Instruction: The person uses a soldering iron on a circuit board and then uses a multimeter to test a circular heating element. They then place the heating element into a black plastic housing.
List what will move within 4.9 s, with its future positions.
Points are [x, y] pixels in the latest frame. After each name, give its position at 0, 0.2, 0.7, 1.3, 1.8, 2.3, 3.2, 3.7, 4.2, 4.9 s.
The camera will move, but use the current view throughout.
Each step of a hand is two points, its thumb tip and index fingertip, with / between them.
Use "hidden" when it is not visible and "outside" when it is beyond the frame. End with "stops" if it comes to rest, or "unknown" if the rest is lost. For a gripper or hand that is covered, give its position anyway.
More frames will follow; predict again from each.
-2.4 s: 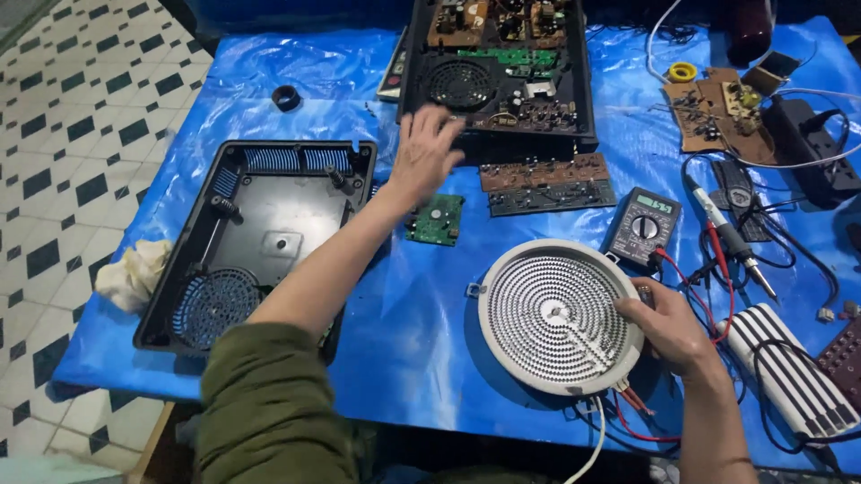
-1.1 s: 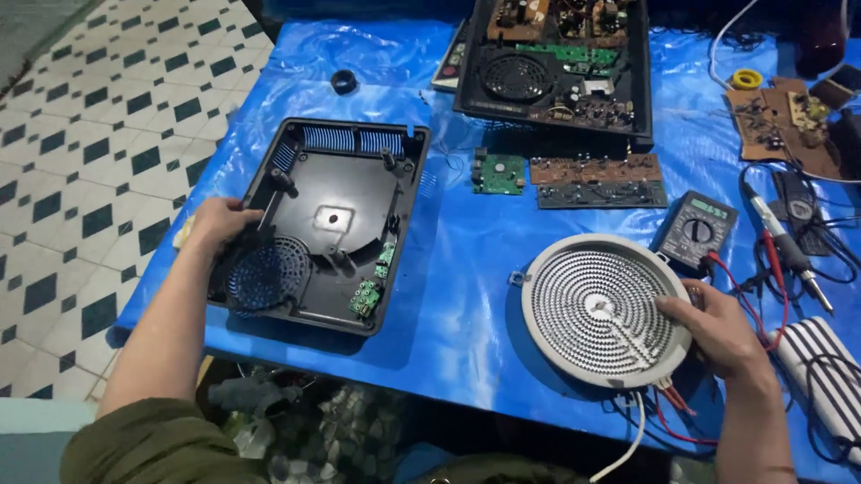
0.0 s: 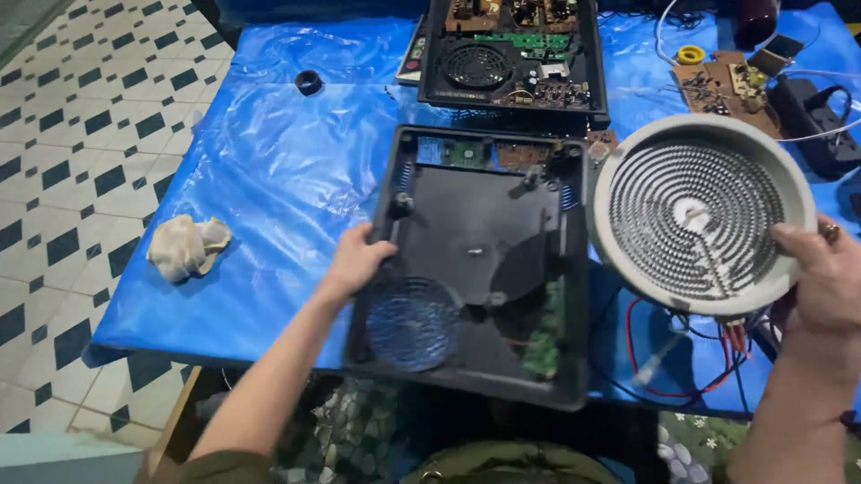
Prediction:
round heating element with spiral coil: [700, 215] [688, 199] [571, 194] [537, 220] [531, 214] [533, 212] [532, 214] [532, 210] [539, 214] [530, 208]
black plastic housing with vents: [474, 262] [518, 250] [534, 254] stops
small black cylindrical cap: [402, 202] [432, 200] [452, 195] hidden hidden hidden hidden hidden hidden hidden
left hand: [388, 251]/[387, 243] [423, 245]/[421, 244] [446, 197]/[438, 180] [467, 185]/[458, 187] [468, 191]/[458, 191] [462, 194]/[455, 191] [453, 208]/[465, 189] [452, 204]/[461, 185] [452, 204]/[455, 193] [451, 196]/[458, 188]
right hand: [785, 236]/[781, 208] [776, 217]/[782, 197] [634, 192]/[642, 176] [587, 202]/[593, 190] [582, 199]/[598, 187] [638, 200]/[645, 187] [596, 220]/[607, 196] [598, 217]/[606, 199] [606, 217]/[613, 204] [594, 211]/[606, 198]

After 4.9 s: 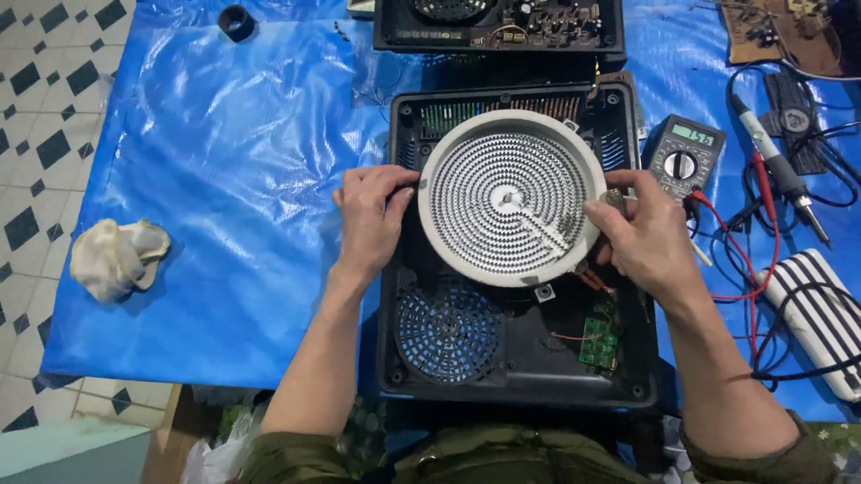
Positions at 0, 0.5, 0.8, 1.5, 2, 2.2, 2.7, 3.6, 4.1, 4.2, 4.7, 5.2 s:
left hand: [413, 188]/[420, 177] [413, 186]/[421, 176] [415, 184]/[415, 163] [586, 116]/[573, 120] [591, 125]/[578, 119] [584, 129]/[578, 116] [582, 132]/[581, 122] [589, 128]/[583, 121] [581, 135]/[581, 123] stops
right hand: [590, 202]/[606, 179] [591, 203]/[610, 179] [594, 205]/[613, 183] [602, 182]/[620, 169] [601, 185]/[612, 162] stops

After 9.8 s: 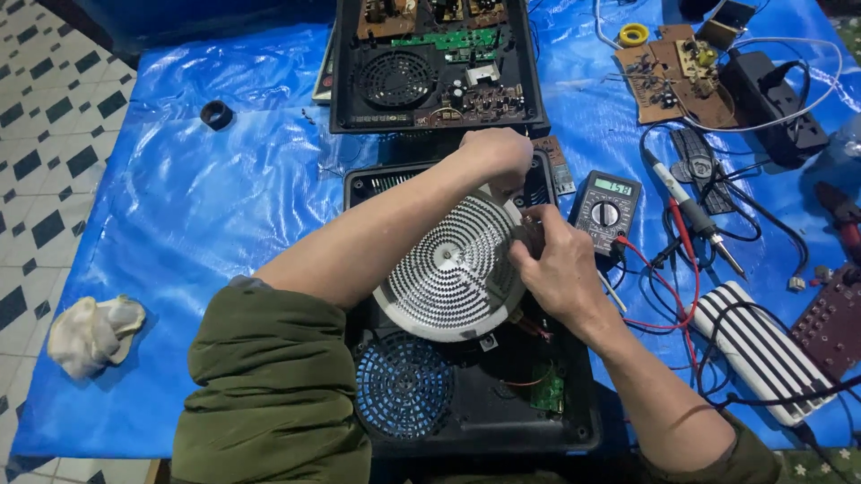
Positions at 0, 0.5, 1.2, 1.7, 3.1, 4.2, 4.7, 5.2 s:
round heating element with spiral coil: [448, 259] [450, 257] [446, 256] [446, 255] [482, 209] [474, 222] stops
left hand: [506, 185]/[508, 180] [583, 144]/[586, 143] [466, 139]/[467, 115] [345, 256]/[343, 238] [354, 257]/[355, 250] stops
right hand: [518, 242]/[525, 216] [513, 245]/[522, 218] [515, 247]/[523, 219] [509, 251]/[524, 220] [550, 200]/[549, 208] [538, 206]/[538, 208] stops

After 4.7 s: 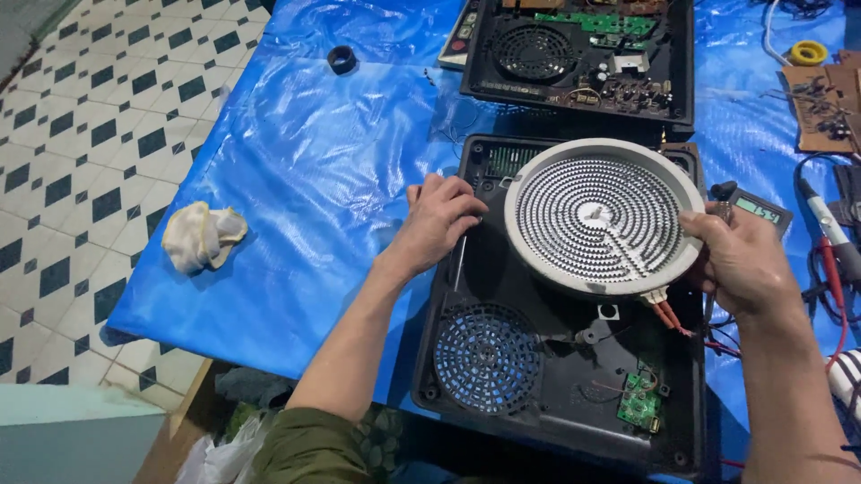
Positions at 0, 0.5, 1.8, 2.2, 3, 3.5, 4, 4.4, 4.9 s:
small black cylindrical cap: hidden hidden [478, 214] [475, 209] [476, 210] [477, 211] [399, 182] [392, 213] [414, 216]
left hand: [474, 220]/[483, 215] [474, 219]/[484, 213] [475, 222]/[485, 209] [486, 216]/[475, 205] [490, 217]/[485, 206] [476, 220]/[486, 206] [424, 180]/[419, 180] [405, 226]/[399, 213] [411, 198]/[411, 187]

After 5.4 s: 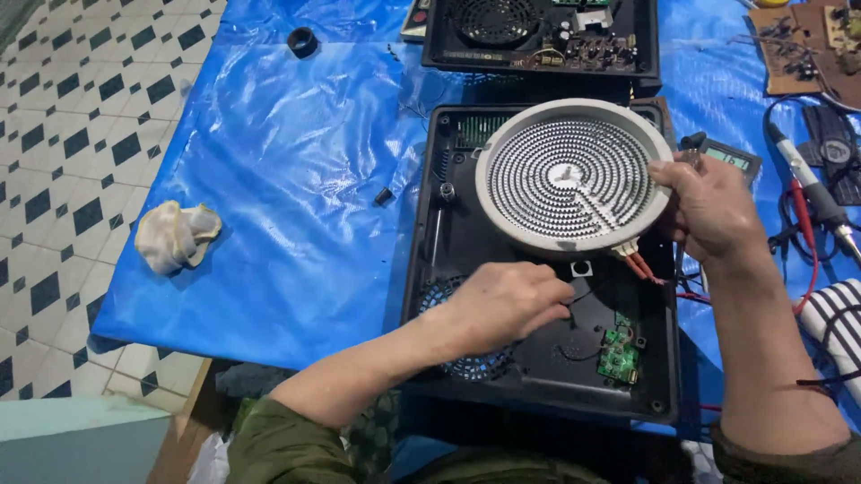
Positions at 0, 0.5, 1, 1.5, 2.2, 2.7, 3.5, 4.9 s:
round heating element with spiral coil: [574, 176] [572, 185] [574, 182] [574, 182] [573, 178] [571, 178] [568, 178] [542, 212]
left hand: [559, 310]/[563, 293] [554, 304]/[562, 298] [574, 313]/[577, 287] [550, 312]/[566, 298] [575, 304]/[554, 292] [747, 341]/[746, 348] [827, 235]/[811, 248] [420, 193]/[421, 180]
right hand: [659, 164]/[661, 169] [655, 171]/[657, 175] [659, 170]/[658, 174] [658, 170]/[659, 175] [658, 165]/[660, 172] [657, 170]/[655, 172] [658, 180]/[656, 176] [623, 196]/[614, 187]

